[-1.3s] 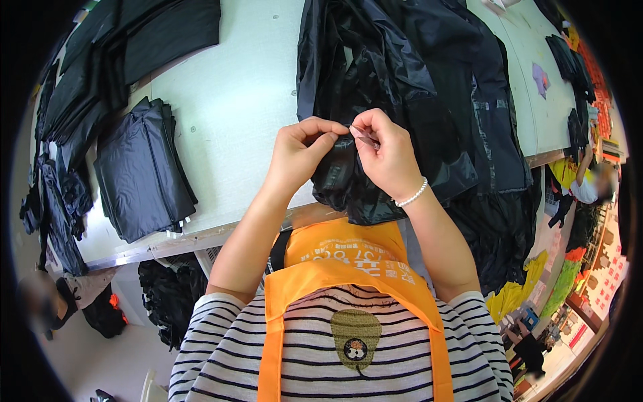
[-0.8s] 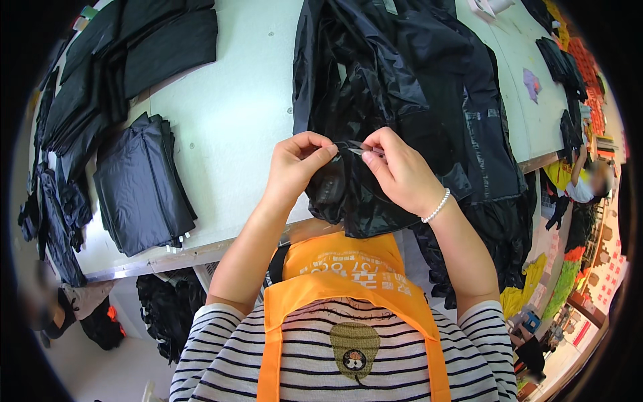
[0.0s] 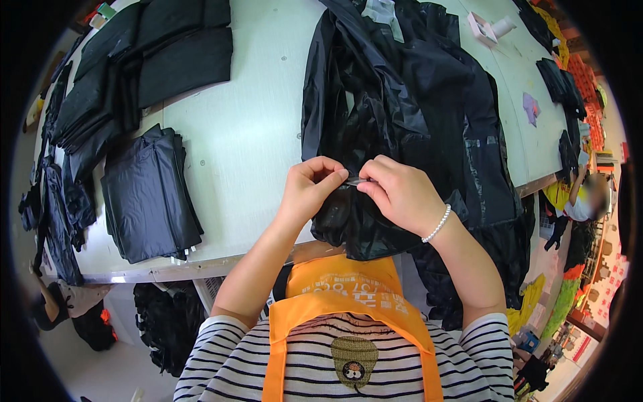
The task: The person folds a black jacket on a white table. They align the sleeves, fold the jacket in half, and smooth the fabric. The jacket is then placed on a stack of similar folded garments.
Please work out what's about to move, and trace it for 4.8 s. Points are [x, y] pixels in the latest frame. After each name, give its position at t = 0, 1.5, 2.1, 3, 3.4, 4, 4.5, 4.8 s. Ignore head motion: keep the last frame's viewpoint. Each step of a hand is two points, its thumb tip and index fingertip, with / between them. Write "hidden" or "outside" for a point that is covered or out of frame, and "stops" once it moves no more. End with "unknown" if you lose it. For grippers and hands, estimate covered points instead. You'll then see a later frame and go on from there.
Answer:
black jacket: [407, 126] [397, 131] [398, 131] [397, 131] [401, 132] [405, 147] [432, 148] [431, 137]
pink thread snips: [362, 181] [359, 171] [352, 177] [346, 179] [359, 173] [370, 166] [405, 162] [416, 144]
left hand: [343, 172]/[342, 173] [335, 176]/[334, 175] [316, 163]/[314, 165] [320, 170]/[319, 172] [314, 165]/[315, 167] [317, 311]/[312, 316] [363, 207]/[331, 148] [332, 164]/[322, 150]
right hand: [363, 186]/[372, 182] [344, 178]/[350, 173] [344, 185]/[352, 174] [336, 186]/[344, 180] [344, 183]/[348, 165] [347, 171]/[369, 168] [395, 181]/[373, 178] [377, 181]/[385, 166]

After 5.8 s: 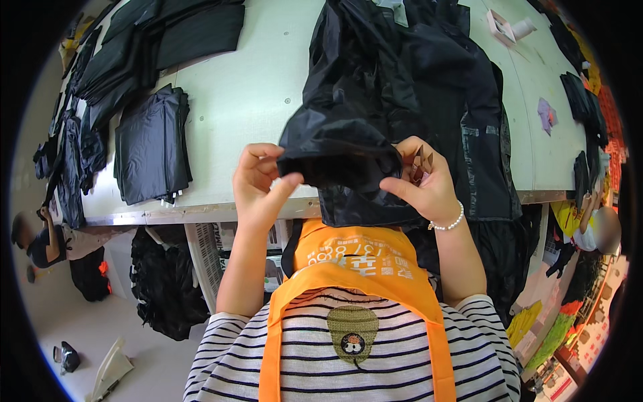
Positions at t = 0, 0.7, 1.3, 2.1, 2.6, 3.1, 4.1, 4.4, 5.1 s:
black jacket: [402, 111] [416, 111] [437, 119] [431, 103] [425, 98] [421, 96] [422, 106] [425, 105] [434, 113]
pink thread snips: [419, 166] [427, 192] [407, 187] [405, 197] [426, 198] [398, 202] [410, 187] [398, 183] [406, 184]
left hand: [299, 177]/[280, 152] [371, 176]/[376, 166] [368, 170]/[372, 173] [362, 176]/[364, 174] [313, 166]/[309, 159] [355, 180]/[358, 169] [353, 177]/[358, 172] [351, 170]/[357, 167] [362, 176]/[366, 172]
right hand: [381, 183]/[389, 161] [396, 177]/[406, 172] [393, 194]/[400, 178] [381, 194]/[394, 181] [403, 185]/[418, 180] [377, 196]/[390, 184] [388, 176]/[395, 175] [387, 186]/[393, 171] [381, 181]/[385, 173]

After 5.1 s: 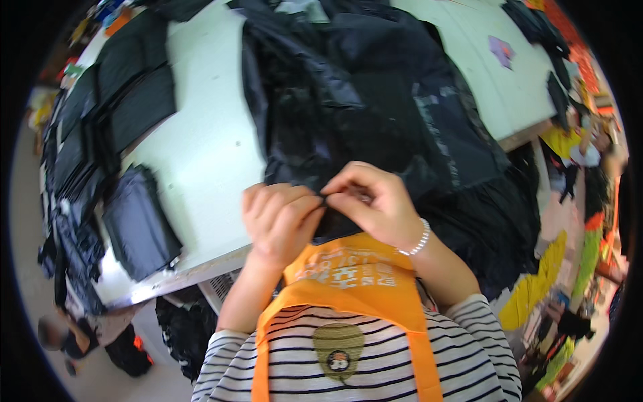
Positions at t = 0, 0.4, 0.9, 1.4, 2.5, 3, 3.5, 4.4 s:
black jacket: [362, 111] [361, 105] [355, 107] [350, 109] [422, 106] [408, 100] [395, 104] [452, 106]
pink thread snips: [359, 195] [383, 178] [352, 183] [338, 198] [526, 124] [468, 159] [471, 153] [515, 159]
left hand: [314, 202]/[311, 202] [311, 202]/[309, 202] [303, 200]/[301, 201] [302, 202]/[301, 204] [382, 171]/[365, 133] [470, 107]/[448, 81] [408, 138]/[392, 143] [485, 158]/[478, 151]
right hand: [332, 202]/[334, 192] [358, 176]/[365, 175] [351, 186]/[350, 175] [327, 206]/[332, 195] [520, 126]/[516, 118] [469, 162]/[462, 148] [464, 159]/[461, 147] [502, 168]/[505, 154]

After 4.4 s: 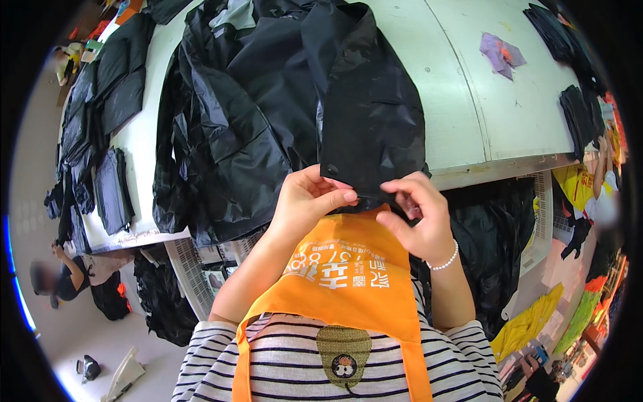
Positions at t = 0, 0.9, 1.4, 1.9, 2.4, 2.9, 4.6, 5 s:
black jacket: [291, 121] [290, 126] [300, 112] [269, 123] [303, 107] [285, 114] stops
pink thread snips: [412, 205] [404, 204] [427, 205] [405, 167] [468, 122] [430, 150] [428, 156] [413, 156]
left hand: [350, 194]/[346, 183] [329, 182]/[345, 176] [319, 181]/[341, 166] [159, 224]/[163, 202] [326, 161]/[321, 120] [367, 136]/[370, 121] [382, 155]/[384, 149] [386, 157]/[385, 150]
right hand: [382, 213]/[388, 193] [371, 204]/[379, 192] [389, 200]/[401, 184] [391, 173]/[401, 172] [442, 117]/[440, 124] [418, 153]/[407, 155] [416, 161]/[423, 147] [406, 163]/[411, 152]

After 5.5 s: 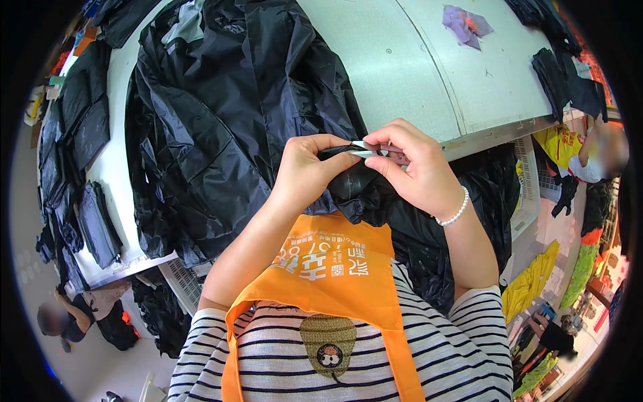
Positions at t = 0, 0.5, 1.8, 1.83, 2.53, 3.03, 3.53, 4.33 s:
black jacket: [241, 126] [242, 125] [247, 129] [248, 127] [246, 130] [250, 133] [253, 131] [235, 113]
pink thread snips: [376, 151] [373, 152] [394, 164] [396, 162] [380, 168] [396, 194] [436, 158] [425, 160]
left hand: [352, 157]/[352, 153] [358, 160]/[357, 155] [348, 173]/[354, 162] [348, 172]/[353, 160] [354, 169]/[358, 155] [326, 139]/[335, 128] [316, 155]/[303, 100] [311, 146]/[292, 148]
right hand: [370, 161]/[373, 148] [369, 160]/[372, 149] [379, 162]/[384, 154] [379, 160]/[385, 150] [372, 176]/[376, 163] [372, 209]/[379, 183] [405, 153]/[406, 136] [394, 159]/[412, 155]

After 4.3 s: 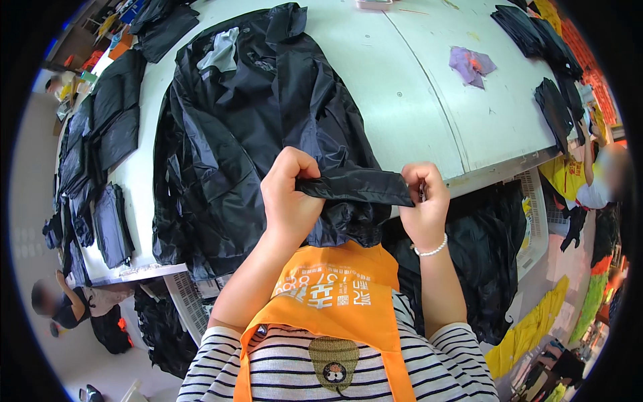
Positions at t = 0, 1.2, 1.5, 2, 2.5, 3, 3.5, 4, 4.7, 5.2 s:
black jacket: [261, 143] [265, 143] [265, 139] [266, 149] [267, 153] [267, 158] [277, 156] stops
pink thread snips: [421, 191] [383, 194] [376, 194] [388, 216] [401, 201] [409, 209] [413, 203] [418, 198] [425, 213] [405, 222]
left hand: [323, 176]/[306, 176] [345, 190]/[326, 190] [348, 189]/[329, 188] [334, 165]/[321, 164] [338, 201]/[344, 183] [340, 178]/[349, 181] [333, 174]/[332, 162] [364, 195]/[362, 189] [375, 197]/[372, 195] [383, 202]/[382, 201]
right hand: [394, 191]/[409, 186] [370, 204]/[383, 184] [365, 203]/[377, 186] [363, 216]/[376, 200] [378, 192]/[384, 196] [379, 210]/[395, 197] [393, 193]/[400, 181] [389, 195]/[402, 182] [393, 216]/[412, 201] [404, 229]/[411, 224]

